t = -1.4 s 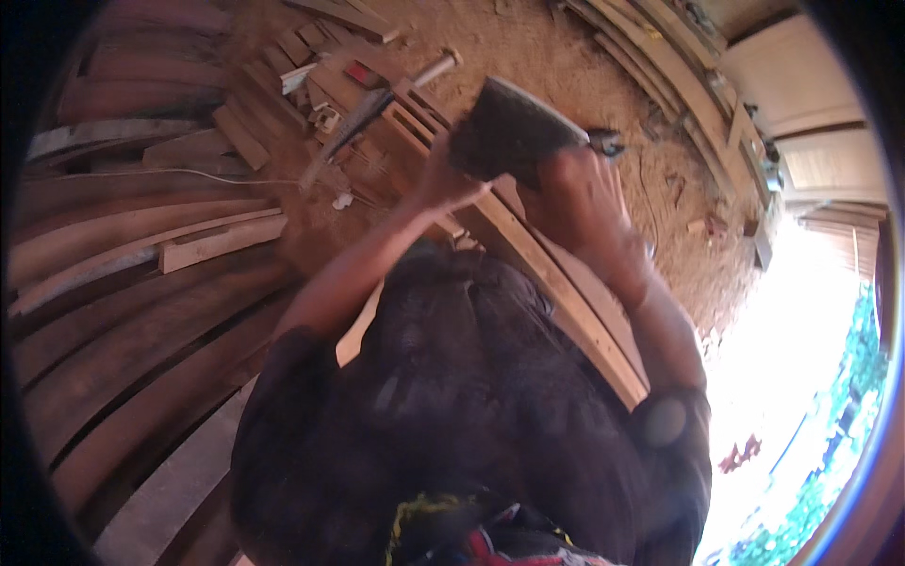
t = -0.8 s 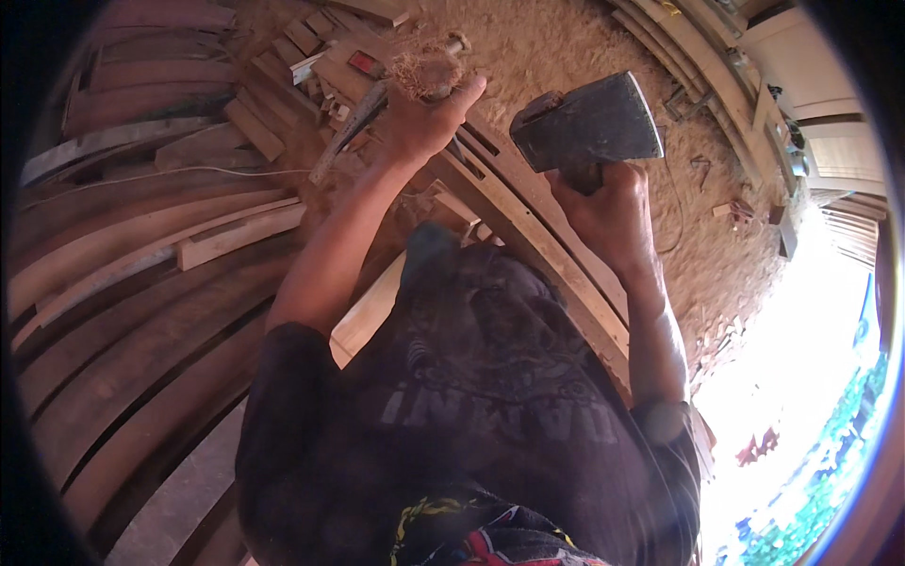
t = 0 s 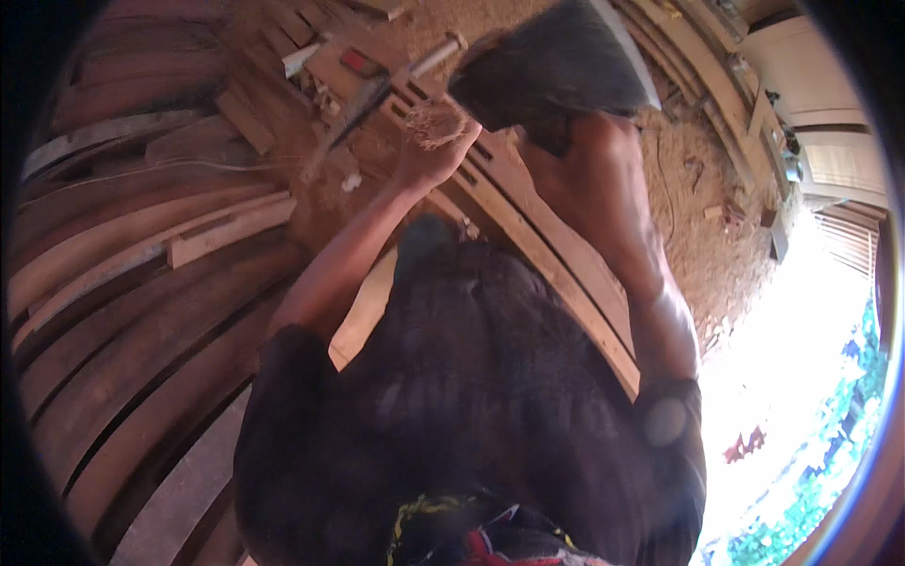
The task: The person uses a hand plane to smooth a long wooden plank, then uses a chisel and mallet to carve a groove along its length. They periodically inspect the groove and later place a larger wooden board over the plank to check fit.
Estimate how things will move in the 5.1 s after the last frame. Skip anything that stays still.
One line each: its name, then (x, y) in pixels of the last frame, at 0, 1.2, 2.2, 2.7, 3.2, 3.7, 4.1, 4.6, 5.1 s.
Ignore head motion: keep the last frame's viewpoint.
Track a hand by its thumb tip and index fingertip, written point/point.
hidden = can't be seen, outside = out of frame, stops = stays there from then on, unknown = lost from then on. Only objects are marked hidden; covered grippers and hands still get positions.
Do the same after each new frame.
short-handled steel axe: (549, 82) (579, 121) (548, 36) (470, 48) (494, 64) (597, 42) (533, 67) (553, 73) (509, 83)
short chisel with frayed brown handle: (436, 127) (391, 69) (404, 74) (397, 99) (427, 136) (416, 106) (403, 132) (419, 96) (426, 141)
left hand: (480, 134)/(471, 134) (447, 51)/(434, 71) (449, 69)/(434, 84) (452, 95)/(451, 80) (467, 131)/(455, 122) (460, 105)/(446, 111) (448, 131)/(449, 125) (459, 110)/(452, 106) (472, 137)/(477, 116)
right hand: (524, 130)/(542, 131) (536, 157)/(550, 143) (512, 81)/(530, 84) (480, 97)/(496, 95) (497, 123)/(510, 114) (487, 87)/(512, 76) (458, 131)/(483, 119) (530, 131)/(549, 126) (507, 135)/(522, 124)

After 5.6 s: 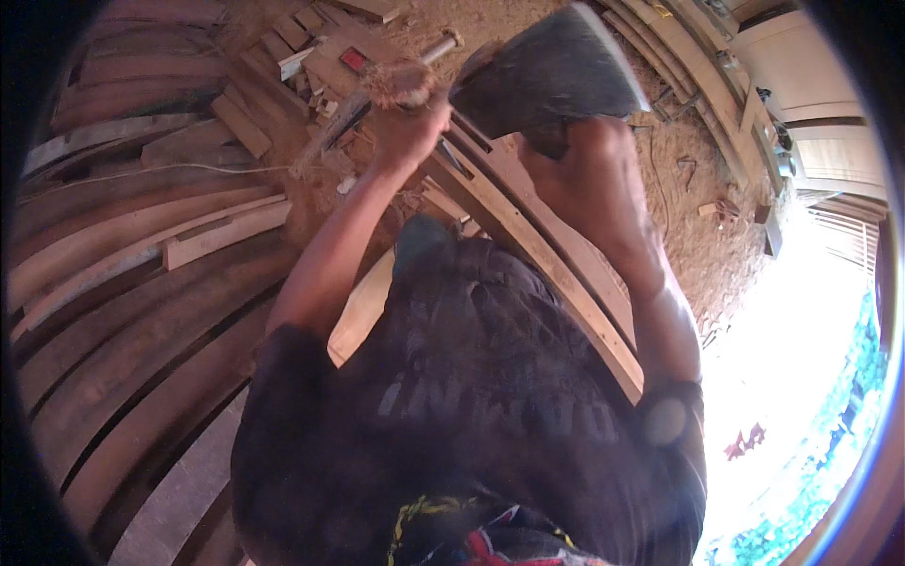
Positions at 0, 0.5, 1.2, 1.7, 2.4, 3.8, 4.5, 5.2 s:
short-handled steel axe: (546, 85) (482, 116) (619, 128) (726, 129) (536, 117) (614, 171) (600, 116) (471, 112)
short chisel with frayed brown handle: (407, 93) (417, 145) (470, 162) (440, 136) (450, 127) (365, 88) (419, 124) (419, 144)
left hand: (454, 102)/(447, 111) (478, 137)/(479, 119) (500, 154)/(505, 138) (484, 134)/(476, 133) (475, 122)/(463, 121) (418, 54)/(403, 74) (473, 112)/(458, 130) (468, 130)/(467, 118)
right hand: (523, 140)/(541, 132) (502, 165)/(517, 160) (556, 157)/(568, 131) (577, 117)/(607, 92) (548, 159)/(565, 158) (556, 192)/(573, 190) (552, 153)/(569, 146) (495, 158)/(506, 151)

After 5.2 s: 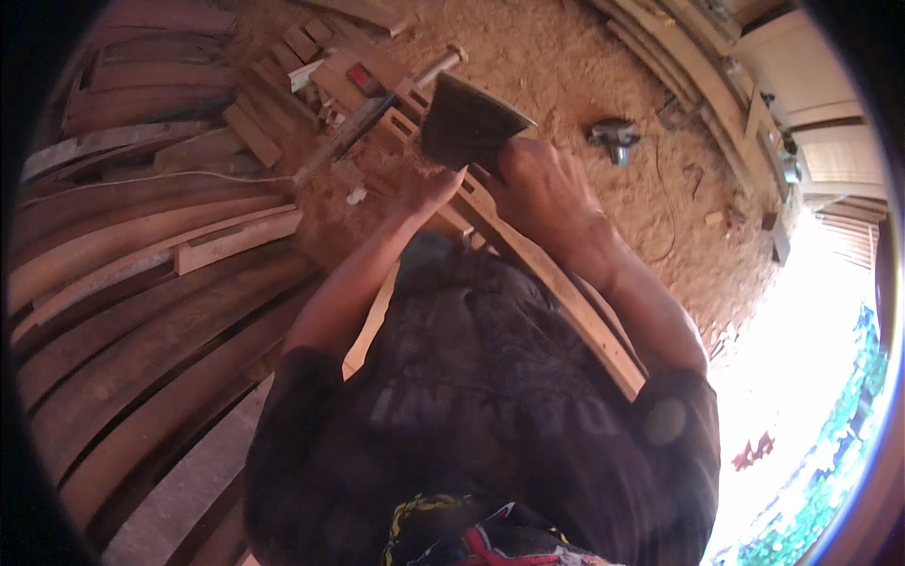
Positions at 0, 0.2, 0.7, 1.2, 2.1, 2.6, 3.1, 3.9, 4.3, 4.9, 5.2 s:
short-handled steel axe: (472, 127) (505, 86) (542, 111) (583, 67) (535, 87) (459, 55) (489, 57) (488, 126) (464, 125) (546, 93) (500, 114)
short chisel with frayed brown handle: (424, 158) (432, 149) (442, 140) (397, 104) (402, 101) (407, 122) (399, 109) (415, 128) (423, 161) (424, 143) (411, 116)
left hand: (471, 145)/(470, 133) (471, 154)/(467, 142) (481, 135)/(470, 130) (456, 95)/(439, 119) (440, 108)/(434, 114) (448, 127)/(446, 113) (450, 106)/(441, 113) (454, 145)/(452, 138) (458, 138)/(453, 127) (466, 134)/(450, 127) (450, 132)/(441, 129)
right hand: (495, 172)/(507, 165) (507, 153)/(511, 137) (532, 164)/(546, 151) (519, 106)/(548, 110) (510, 138)/(535, 135) (471, 115)/(490, 106) (487, 119)/(502, 101) (513, 169)/(519, 141) (496, 174)/(501, 153) (482, 151)/(502, 133) (512, 163)/(532, 153)

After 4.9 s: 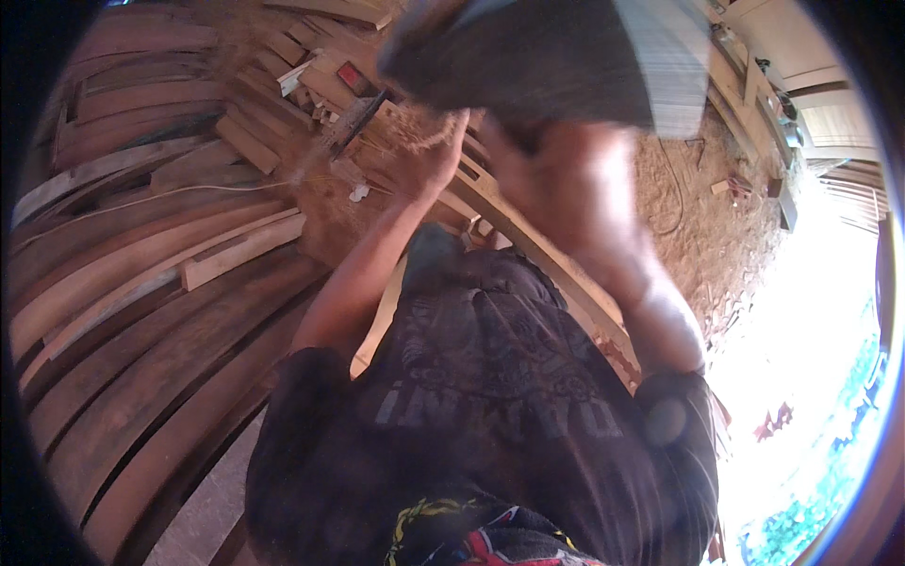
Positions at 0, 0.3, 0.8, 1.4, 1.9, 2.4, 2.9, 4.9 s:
short-handled steel axe: (544, 68) (497, 93) (616, 57) (651, 34) (609, 44) (528, 138) (542, 194) (535, 241)
short chisel with frayed brown handle: (421, 130) (405, 104) (434, 123) (432, 115) (400, 118) (381, 95) (218, 167) (237, 49)
left hand: (464, 117)/(446, 112) (447, 116)/(437, 115) (482, 111)/(461, 127) (473, 104)/(462, 124) (444, 101)/(434, 114) (426, 76)/(425, 97) (237, 148)/(233, 153) (239, 59)/(240, 55)
right hand: (483, 132)/(503, 112) (515, 143)/(534, 132) (528, 95)/(558, 72) (523, 82)/(556, 66) (500, 90)/(513, 75) (497, 161)/(509, 156) (513, 188)/(523, 201) (507, 216)/(526, 229)

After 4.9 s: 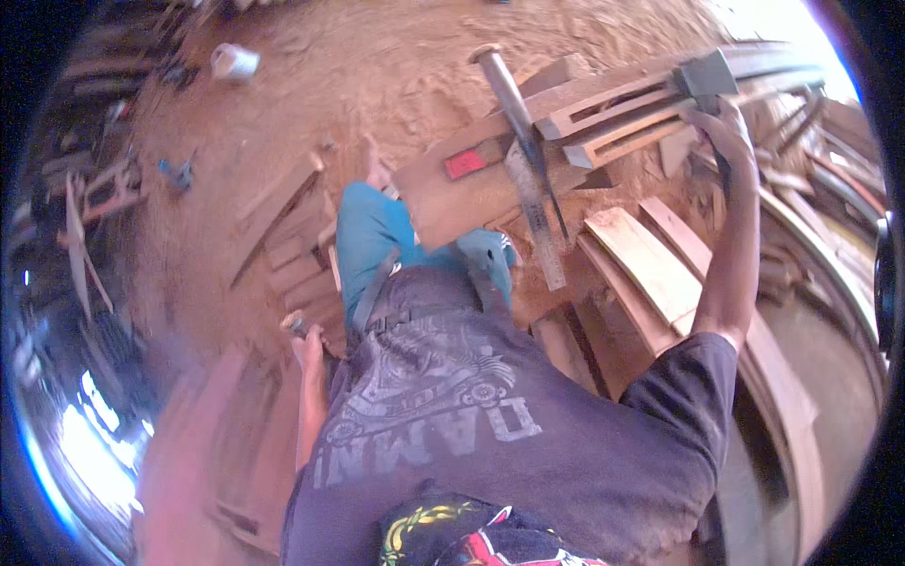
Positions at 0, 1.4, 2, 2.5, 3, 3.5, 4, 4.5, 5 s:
short-handled steel axe: (710, 99) (461, 234) (464, 247) (410, 244) (401, 202) (422, 207) (415, 64) (408, 150) (445, 109)
short chisel with frayed brown handle: (303, 331) (401, 192) (472, 187) stops
long chisel with pale mushroomed handle: (520, 127) (520, 127) (515, 131) (653, 33) (806, 89) (811, 123) (775, 150) (737, 155) (761, 157)
left hand: (319, 330)/(312, 328) (366, 187)/(389, 224) (469, 96)/(506, 105) outside/(623, 68) (825, 98)/(840, 114) unknown
right hand: (682, 107)/(688, 99) (464, 208)/(465, 204) (469, 219)/(460, 236) (437, 229)/(418, 244) (428, 205)/(411, 206) (446, 219)/(426, 221) (440, 90)/(416, 94) (434, 176)/(418, 176) (468, 136)/(444, 139)

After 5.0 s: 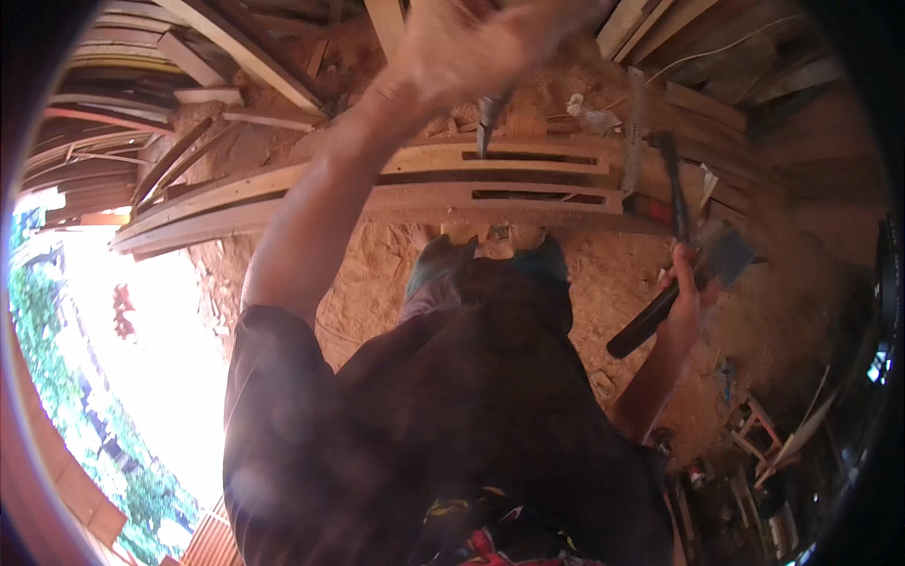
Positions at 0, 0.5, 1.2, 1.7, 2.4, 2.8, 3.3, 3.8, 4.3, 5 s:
short-handled steel axe: (700, 276) (713, 325) (763, 506) hidden (634, 210) (618, 237) stops
long chisel with pale mushroomed handle: (492, 88) (598, 65) (556, 95) (507, 90) (431, 130) (493, 125) (441, 135) (517, 131) (508, 118) (617, 128)
left hand: outside (623, 99)/(634, 80) (570, 140)/(593, 104) (545, 136)/(556, 104) (509, 160)/(480, 151) (445, 163)/(433, 118) (384, 173)/(354, 151) (389, 172)/(363, 152) (377, 185)/(350, 167) (378, 178)/(354, 160)
right hand: (685, 244)/(687, 250) (699, 275)/(710, 280) (722, 205)/(819, 158) (783, 181)/(815, 201) (604, 219)/(632, 213) (547, 85)/(555, 54) (418, 108)/(428, 131) (639, 77)/(620, 110) (698, 67)/(653, 84) (828, 158)/(779, 139)

